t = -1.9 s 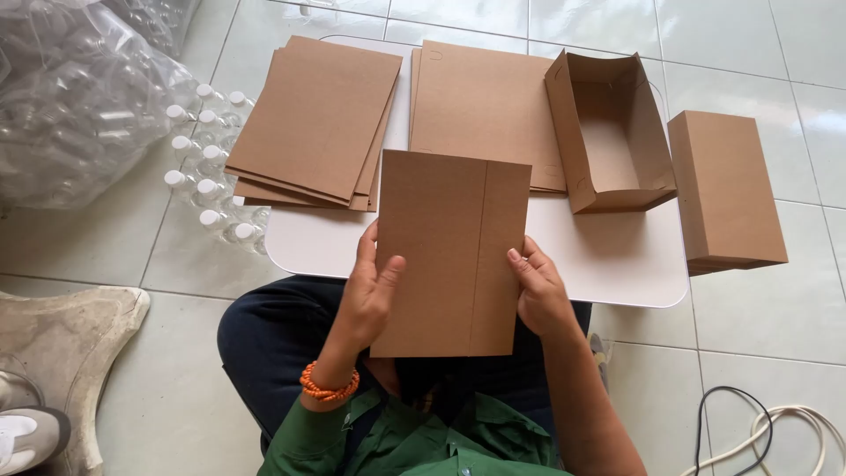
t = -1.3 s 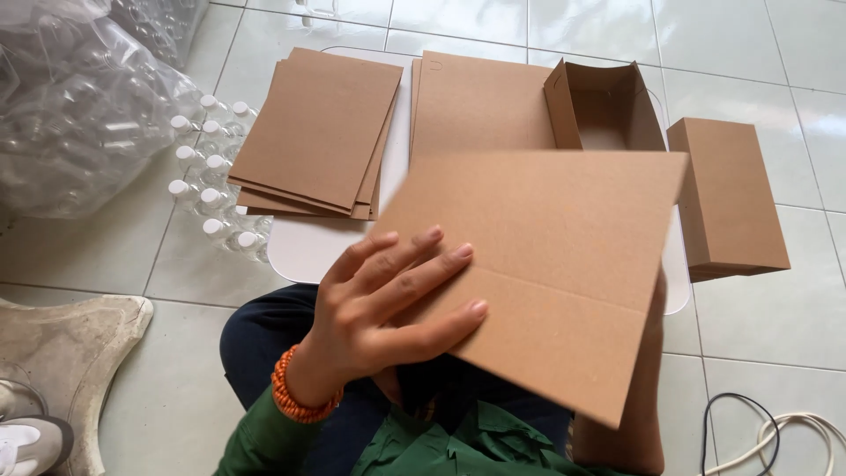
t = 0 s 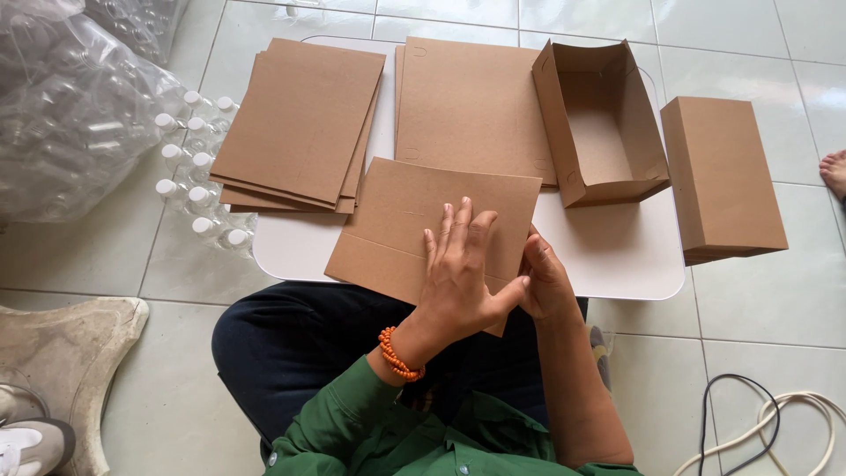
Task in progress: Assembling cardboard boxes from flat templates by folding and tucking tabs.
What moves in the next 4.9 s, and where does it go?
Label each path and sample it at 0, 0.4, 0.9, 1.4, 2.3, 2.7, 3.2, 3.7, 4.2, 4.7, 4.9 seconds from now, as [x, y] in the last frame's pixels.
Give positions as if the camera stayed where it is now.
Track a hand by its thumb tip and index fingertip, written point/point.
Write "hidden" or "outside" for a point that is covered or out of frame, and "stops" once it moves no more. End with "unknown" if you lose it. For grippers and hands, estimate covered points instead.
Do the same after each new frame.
brown cardboard box sleeve: [434, 241] [428, 236] [492, 235] [489, 177] [459, 168] [474, 178] [423, 238] [431, 233] [428, 250] [440, 244] [442, 241]
left hand: [526, 282]/[495, 213] [495, 276]/[496, 250] [534, 337]/[535, 327] [442, 248]/[452, 204] [458, 262]/[470, 214] [509, 288]/[432, 212] [384, 224]/[368, 182] [401, 211]/[363, 173] [432, 224]/[309, 177] [441, 202]/[414, 157] [456, 205]/[423, 160]
right hand: [536, 239]/[508, 216] [515, 257]/[505, 228] [553, 281]/[554, 251] [530, 245]/[564, 196] [511, 262]/[502, 215] [527, 249]/[513, 215] [455, 339]/[453, 296] [440, 360]/[440, 323] [460, 333]/[456, 279] [489, 298]/[473, 268] [504, 296]/[484, 274]

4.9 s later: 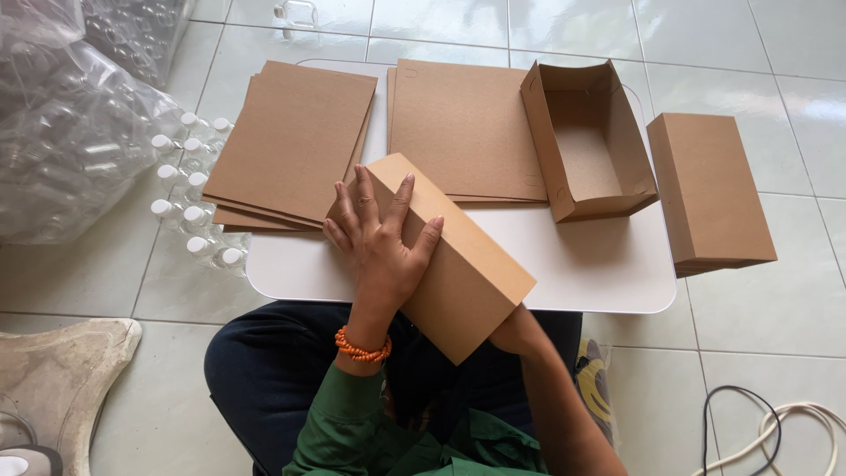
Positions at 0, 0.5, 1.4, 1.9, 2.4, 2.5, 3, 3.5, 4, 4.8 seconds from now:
left hand: [446, 222]/[413, 179] [450, 232]/[424, 192] [454, 240]/[422, 196] [469, 305]/[464, 263] [444, 325]/[456, 305] [443, 328]/[456, 303] [480, 308]/[448, 229] [465, 237]/[414, 181] [472, 383]/[470, 291] [442, 232]/[412, 177]
right hand: [496, 311]/[476, 289] [561, 265]/[556, 259] [485, 267]/[509, 249] [482, 266]/[508, 248] [483, 266]/[500, 232] [483, 267]/[501, 233] [481, 271]/[495, 233] stops

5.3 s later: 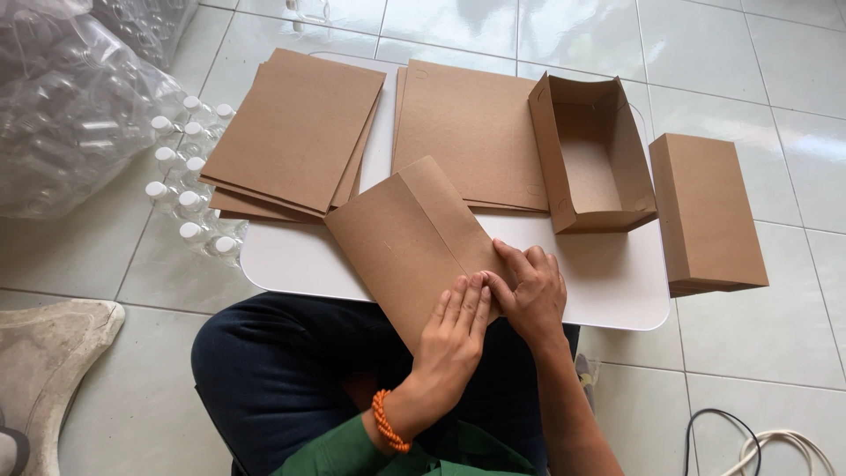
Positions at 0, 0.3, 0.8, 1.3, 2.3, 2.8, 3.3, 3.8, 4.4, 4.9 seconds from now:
brown cardboard box sleeve: [420, 257] [421, 258] [424, 259] [426, 252] [446, 267] [445, 270] [471, 235] [455, 211] [464, 262] [461, 296]
left hand: [474, 331]/[488, 288] [474, 326]/[488, 295] [437, 368]/[430, 293] [428, 288]/[385, 222] [432, 314]/[417, 235] [432, 307]/[416, 235] [428, 300]/[419, 286] [384, 271]/[399, 275] [419, 257]/[414, 286] [423, 288]/[411, 314]
right hand: [485, 272]/[500, 243] [480, 274]/[500, 245] [480, 276]/[500, 247] [481, 276]/[501, 249] [463, 217]/[486, 208] [465, 256]/[491, 229] [513, 235]/[528, 228] [488, 274]/[491, 272] [497, 265]/[509, 263] [499, 246]/[524, 240]

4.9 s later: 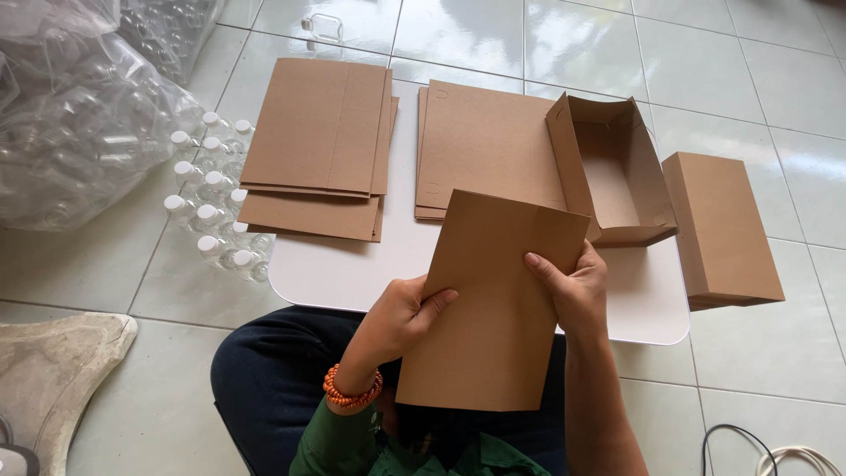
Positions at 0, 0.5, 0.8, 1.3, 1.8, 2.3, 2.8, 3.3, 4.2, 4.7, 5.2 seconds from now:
brown cardboard box sleeve: [489, 301] [480, 313] [484, 294] [430, 231] [427, 203] [356, 187] [330, 187] [326, 193] [325, 206] [322, 206] [323, 199]
open brown cardboard tray: [611, 169] [611, 169] [611, 169] [611, 169] [611, 169] [606, 168] [622, 193] [520, 274] [518, 283] [507, 287] [492, 321]
left hand: [456, 293]/[443, 318] [458, 298]/[446, 325] [451, 291]/[441, 317] [375, 258]/[391, 214] [399, 246]/[393, 223] [343, 232]/[338, 212] [319, 233]/[317, 214] [327, 240]/[305, 223] [327, 256]/[299, 232] [345, 254]/[304, 235] [366, 259]/[318, 233]
right hand: [523, 253]/[546, 248] [566, 233]/[566, 230] [571, 234]/[575, 211] [533, 278]/[493, 235] [568, 261]/[570, 219] [652, 210]/[654, 229] [702, 267]/[684, 245] [619, 299]/[599, 274] [615, 295]/[593, 276] [583, 287]/[569, 272] [555, 327]/[531, 281]

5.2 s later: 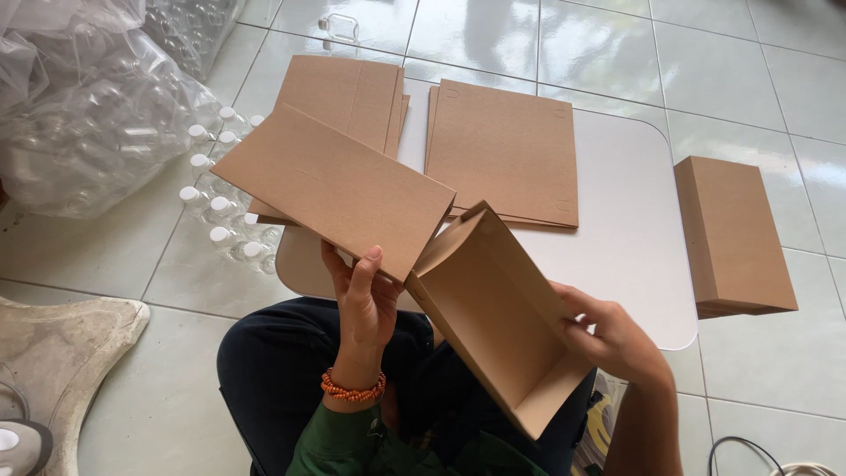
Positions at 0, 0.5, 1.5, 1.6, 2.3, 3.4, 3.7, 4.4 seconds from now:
brown cardboard box sleeve: [336, 192] [357, 181] [353, 169] [375, 174] [388, 178] [381, 179] [380, 180] [373, 175]
open brown cardboard tray: [500, 317] [493, 344] [483, 346] [487, 358] [484, 366] [470, 363] stops
left hand: [376, 251]/[330, 226] [380, 269]/[352, 214] [380, 275]/[346, 213] [386, 266]/[352, 213] [383, 264]/[364, 220] [378, 270]/[357, 222] [378, 274]/[354, 221] [382, 279]/[357, 223]
right hand: [563, 325]/[540, 279] [529, 345]/[518, 291] [528, 335]/[505, 288] [524, 326]/[506, 262] [515, 316]/[499, 254] [511, 298]/[492, 270] [513, 298]/[495, 271] [514, 291]/[495, 268]

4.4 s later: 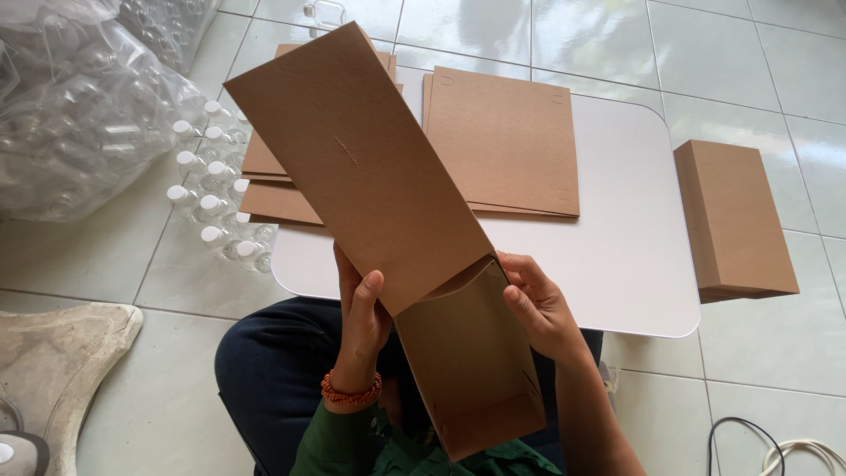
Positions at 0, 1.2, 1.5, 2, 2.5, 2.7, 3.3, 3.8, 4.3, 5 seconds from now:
brown cardboard box sleeve: [364, 169] [398, 175] [405, 176] [310, 175] [391, 213] [410, 245] [426, 300] [457, 297] [469, 293] [471, 263]
open brown cardboard tray: [469, 356] [475, 361] [490, 354] [483, 284] [530, 289] [549, 286] [566, 289] hidden hidden hidden
left hand: [374, 275]/[348, 219] [386, 274]/[360, 222] [404, 283]/[377, 236] [355, 264]/[329, 227] [450, 309]/[418, 269] [484, 331]/[442, 282] [274, 327]/[301, 246] [373, 324]/[342, 245] [374, 314]/[355, 241] [386, 275]/[368, 216]
right hand: [509, 284]/[490, 262] [514, 280]/[503, 262] [563, 278]/[531, 234] [560, 369]/[573, 285] [564, 326]/[560, 265] [549, 307]/[554, 258] [579, 298]/[572, 252] [585, 299]/[541, 259] [609, 300]/[566, 239] [564, 278]/[557, 254]

